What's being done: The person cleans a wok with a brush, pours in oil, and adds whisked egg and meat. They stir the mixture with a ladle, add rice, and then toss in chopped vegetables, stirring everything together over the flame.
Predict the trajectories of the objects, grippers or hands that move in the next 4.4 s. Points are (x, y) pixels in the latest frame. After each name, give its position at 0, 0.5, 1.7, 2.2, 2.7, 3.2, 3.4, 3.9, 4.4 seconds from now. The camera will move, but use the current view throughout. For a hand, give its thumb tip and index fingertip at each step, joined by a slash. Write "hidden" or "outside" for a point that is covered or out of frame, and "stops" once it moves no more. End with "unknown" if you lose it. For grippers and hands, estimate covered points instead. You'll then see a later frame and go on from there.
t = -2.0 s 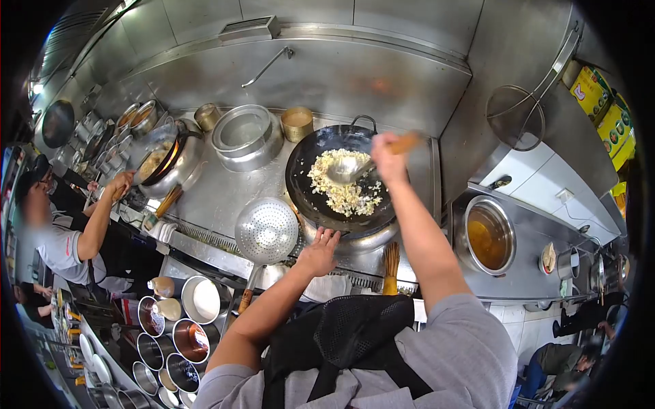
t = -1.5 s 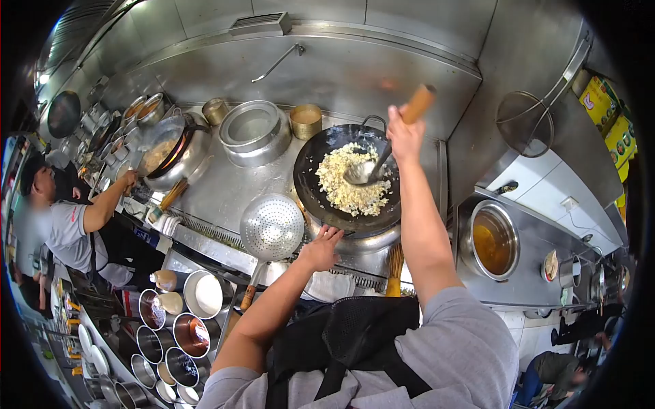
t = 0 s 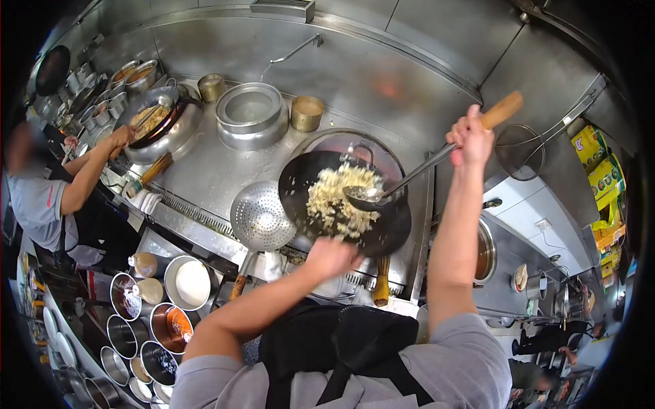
black wok: (344, 202) (348, 195) (349, 178) stops
steel ladle with wooden handle: (430, 162) (427, 158) (404, 155) (401, 155) (393, 155) (391, 160) (410, 178) (420, 152) (380, 160)
left hand: (359, 256)/(343, 256) (361, 244)/(345, 245) (294, 263)/(297, 251) (227, 355)/(229, 350) (214, 357)/(214, 350) (221, 363)/(220, 357) (215, 363)/(215, 359) (217, 369)/(217, 362) (220, 371)/(220, 363)
right hand: (465, 105)/(460, 117) (446, 104)/(447, 119) (412, 117)/(418, 129) (413, 122)/(416, 132) (380, 136)/(389, 147) (404, 129)/(407, 140) (412, 133)/(415, 143) (440, 118)/(438, 126) (394, 118)/(394, 130)

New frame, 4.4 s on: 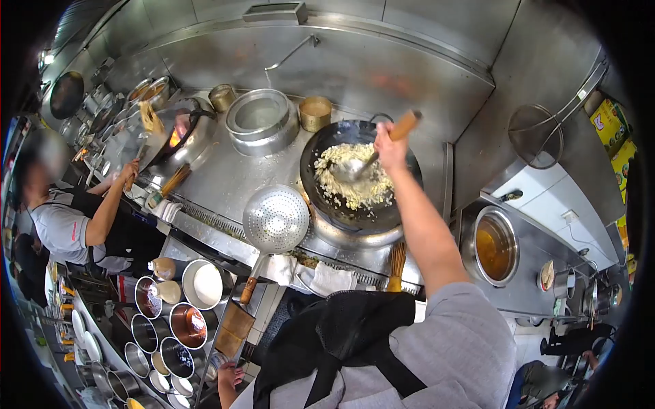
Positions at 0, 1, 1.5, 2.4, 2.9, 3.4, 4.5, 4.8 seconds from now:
steel ladle with wooden handle: (372, 158) (375, 175) (350, 187) (376, 253) (429, 245) (429, 235) (303, 126) (265, 120)
small steel vegetable bowl: hidden outside outside outside (312, 163) (329, 184) hidden hidden
left hand: (232, 366)/(233, 359) (266, 398)/(267, 391) outside outside (291, 189)/(298, 150) (313, 198)/(307, 167) (244, 395)/(246, 395) (237, 302)/(241, 299)
right hand: (383, 112)/(385, 125) (375, 167)/(378, 169) (336, 185)/(343, 182) (391, 279)/(383, 251) (445, 313)/(454, 289) (448, 292)/(454, 268) (305, 158)/(308, 133) (270, 145)/(271, 130)

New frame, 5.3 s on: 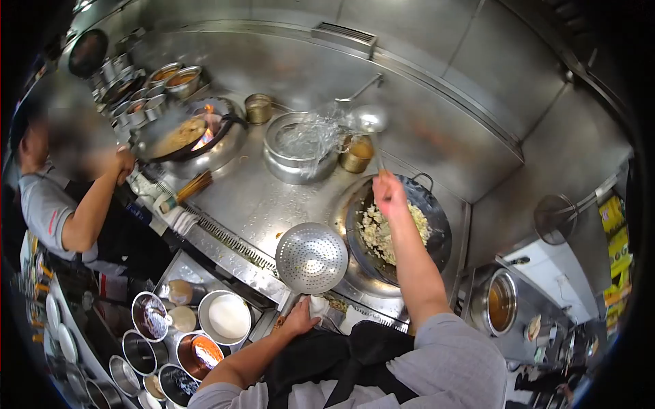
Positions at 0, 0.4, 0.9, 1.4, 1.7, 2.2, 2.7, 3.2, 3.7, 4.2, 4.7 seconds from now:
black wok: (399, 229) (399, 229) (400, 231) (396, 256) (409, 237) (409, 240) (408, 243) (415, 234) stops
steel ladle with wooden handle: (378, 158) (459, 259) (412, 253) (449, 278) (437, 291) (446, 298) (444, 281) (457, 253) (421, 254) (440, 276) (440, 274)
white cloth: (317, 307) (317, 308) (381, 283) (360, 314) (381, 285) (383, 285) (373, 295) (370, 289) (286, 321) (304, 319) (313, 308)
left hand: (319, 316)/(307, 294) (320, 306)/(317, 290) (387, 267)/(391, 277) (377, 315)/(379, 310) (393, 283)/(393, 284) (394, 277)/(394, 281) (383, 293)/(384, 290) (382, 279)/(379, 278) (297, 314)/(296, 311) (320, 316)/(315, 308) (329, 309)/(322, 298)
right hand: (383, 176)/(383, 168) (439, 314)/(457, 294) (417, 291)/(422, 265) (465, 324)/(462, 296) (458, 334)/(452, 309) (461, 338)/(458, 312) (460, 325)/(456, 300) (449, 290)/(452, 271) (425, 278)/(421, 264) (443, 307)/(441, 291) (445, 298)/(441, 283)

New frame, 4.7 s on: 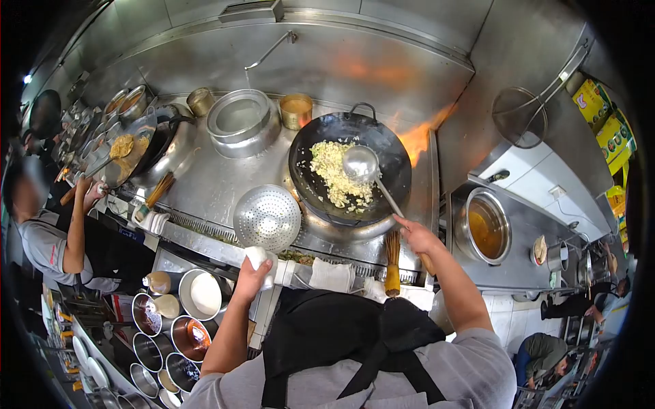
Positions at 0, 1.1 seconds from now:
steel ladle with wooden handle: (390, 202) (385, 222)
white cloth: (261, 264) (334, 223)
left hand: (269, 260)/(265, 252) (341, 207)/(343, 216)
right hand: (403, 229)/(395, 213) (422, 264)/(407, 230)

